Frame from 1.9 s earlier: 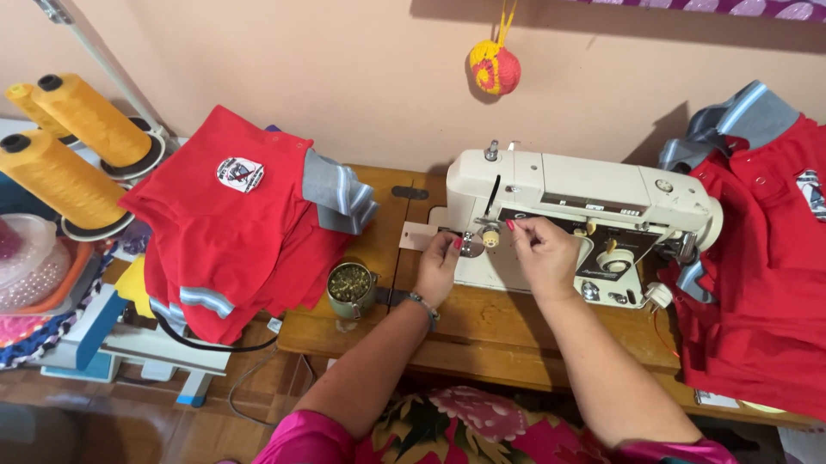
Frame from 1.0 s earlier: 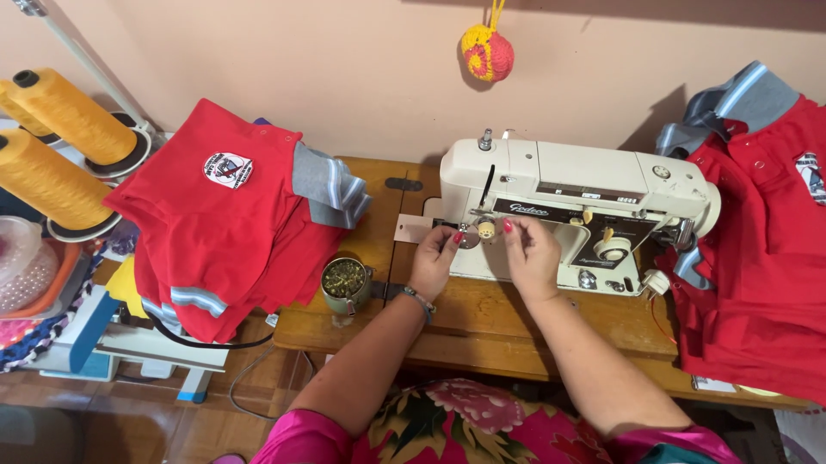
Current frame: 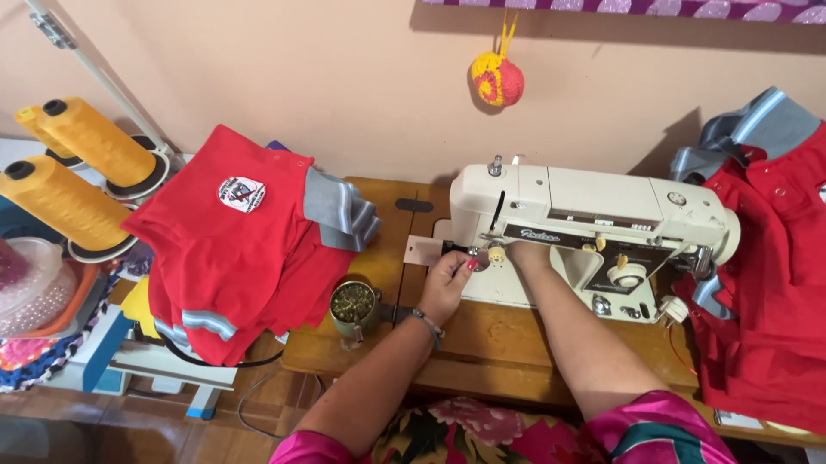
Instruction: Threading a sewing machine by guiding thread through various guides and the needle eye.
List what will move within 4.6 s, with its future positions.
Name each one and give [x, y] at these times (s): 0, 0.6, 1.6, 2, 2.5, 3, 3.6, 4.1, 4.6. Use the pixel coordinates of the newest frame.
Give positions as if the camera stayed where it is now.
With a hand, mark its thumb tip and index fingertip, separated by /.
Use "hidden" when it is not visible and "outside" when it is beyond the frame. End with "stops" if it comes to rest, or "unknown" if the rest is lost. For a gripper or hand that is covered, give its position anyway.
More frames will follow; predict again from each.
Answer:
thin red sewing thread: [490, 259] [490, 257] [490, 249] [488, 246] [486, 256] [485, 265] [491, 257] [474, 311] [474, 322]
left hand: [471, 260]/[476, 261] [472, 261]/[476, 263] [469, 259]/[475, 262] [472, 261]/[476, 263] [470, 259]/[475, 262] [471, 258]/[477, 262] [457, 251]/[463, 254] [457, 321]/[461, 324] [475, 306]/[470, 283]
right hand: [510, 226]/[525, 227] [516, 226]/[529, 224] [511, 238]/[515, 226] [499, 232]/[499, 229] [498, 253]/[497, 250] [498, 271]/[496, 268] [522, 264]/[523, 257] [488, 309]/[480, 291] [477, 337]/[464, 332]

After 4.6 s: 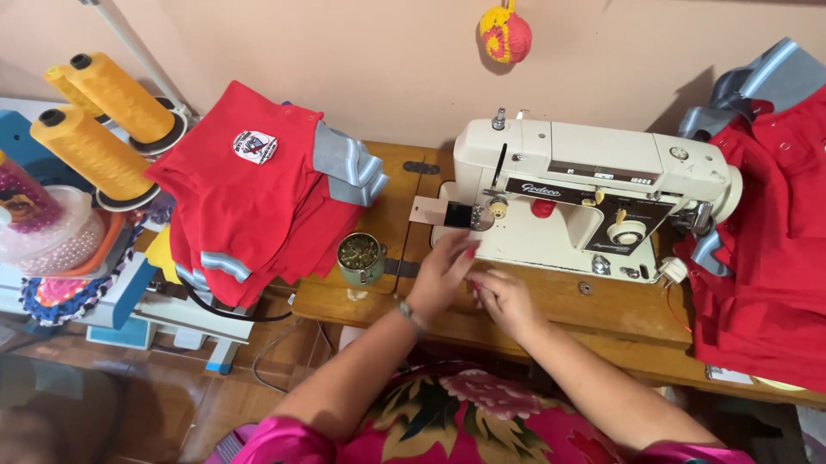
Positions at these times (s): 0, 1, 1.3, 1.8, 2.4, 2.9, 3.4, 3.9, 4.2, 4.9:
green mate cup with metal straw: [360, 258] [360, 258] [360, 258] [360, 258] [360, 258] [360, 258] [360, 258] [362, 258] [371, 277] [472, 451]
thin red sewing thread: [472, 268] [488, 253] [497, 259] [487, 254] [491, 253] [503, 272] [503, 276] stops
left hand: [473, 251]/[470, 232] [470, 208]/[473, 213] [492, 220]/[496, 218] [464, 200]/[466, 203] [471, 206]/[468, 205] [515, 296]/[515, 295] [408, 314]/[396, 309] [376, 286]/[338, 236] [390, 303]/[351, 259] outside/[451, 402]
right hand: [475, 284]/[463, 278] [509, 287]/[500, 281] [510, 288]/[501, 283] [506, 288]/[500, 282] [505, 286]/[498, 281] [502, 270]/[498, 259] [511, 286]/[508, 278] stops

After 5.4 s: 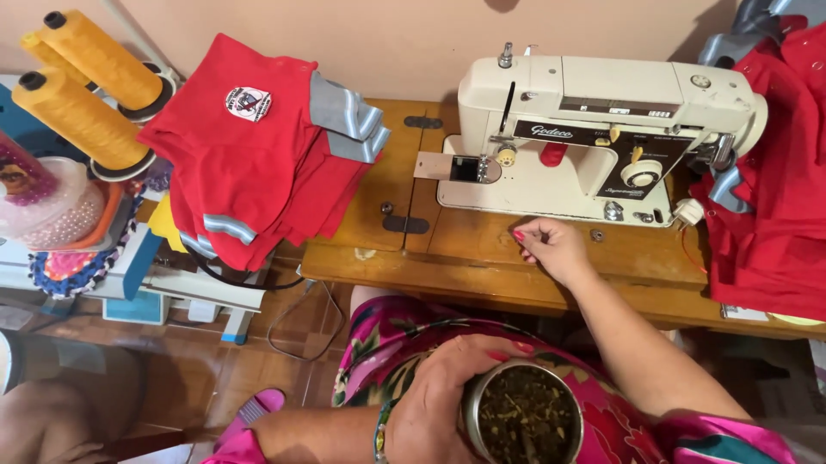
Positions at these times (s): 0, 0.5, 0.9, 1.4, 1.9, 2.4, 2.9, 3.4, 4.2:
green mate cup with metal straw: [523, 414] [530, 418] [447, 368] [94, 407] [13, 448] outside hidden hidden hidden
thin red sewing thread: [515, 231] [514, 233] [515, 231] [519, 231] [520, 232] [519, 233] [512, 234] [512, 237] [484, 219]
left hand: outside/[513, 358] outside/[517, 370] [444, 441]/[417, 323] outside/[95, 352] outside outside [188, 368]/[227, 357] [511, 235]/[533, 212] [478, 219]/[480, 218]
right hand: [520, 236]/[516, 232] [518, 237]/[515, 233] [522, 236]/[518, 231] [526, 238]/[522, 232] [525, 235]/[523, 228] [524, 235]/[522, 228] [517, 240]/[514, 235] [517, 246]/[516, 239] [507, 272]/[502, 222]

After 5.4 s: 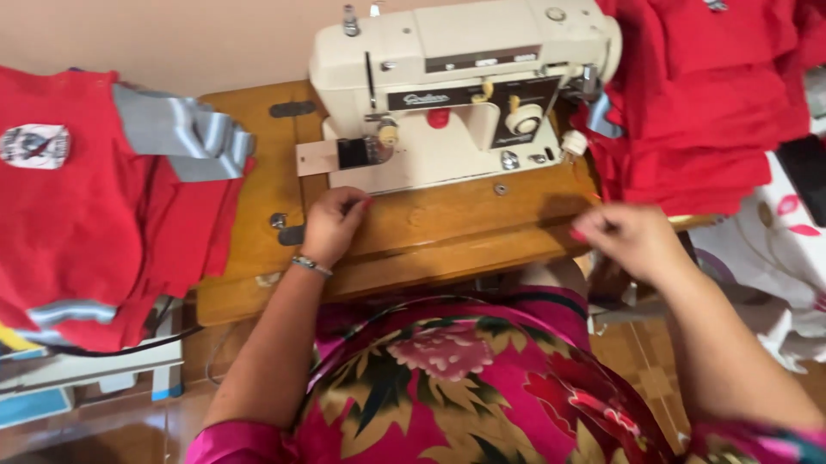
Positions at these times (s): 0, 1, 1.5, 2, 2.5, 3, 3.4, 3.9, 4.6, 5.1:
thin red sewing thread: [372, 201] [374, 198] [371, 200] [374, 200] [372, 202] [369, 201] [365, 183] [364, 144] stops
cream sewing machine handwheel: [609, 49] [609, 49] [609, 49] [609, 49] [609, 49] [616, 48] [619, 56] [627, 66] hidden hidden
left hand: [364, 203]/[368, 202] [367, 200]/[369, 195] [369, 201]/[369, 196] [369, 204]/[372, 198] [369, 204]/[372, 201] [364, 203]/[370, 204] [361, 184]/[366, 185] [359, 146]/[366, 150] [355, 141]/[361, 145] [359, 141]/[359, 146]
right hand: [582, 233]/[582, 227] [587, 319]/[583, 312] [422, 262]/[427, 267] [370, 205]/[371, 196] [504, 126]/[506, 122] [634, 22]/[624, 17] [613, 45]/[618, 23] [631, 79]/[625, 86] [564, 107]/[559, 106] [384, 144]/[391, 139]

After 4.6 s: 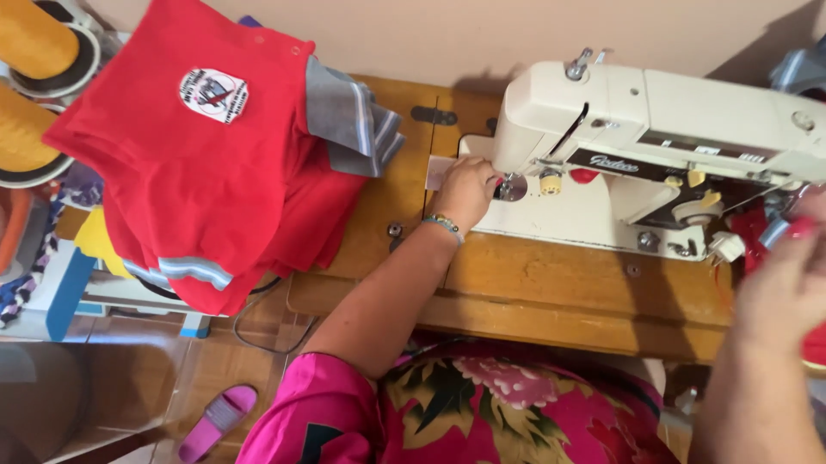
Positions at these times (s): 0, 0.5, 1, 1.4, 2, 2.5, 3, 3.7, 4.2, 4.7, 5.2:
right hand: [783, 236]/[764, 227] [524, 190]/[531, 186] [510, 185]/[522, 187] [512, 180]/[524, 185] [513, 182]/[527, 186] [512, 192]/[529, 194] [514, 189]/[520, 187] stops

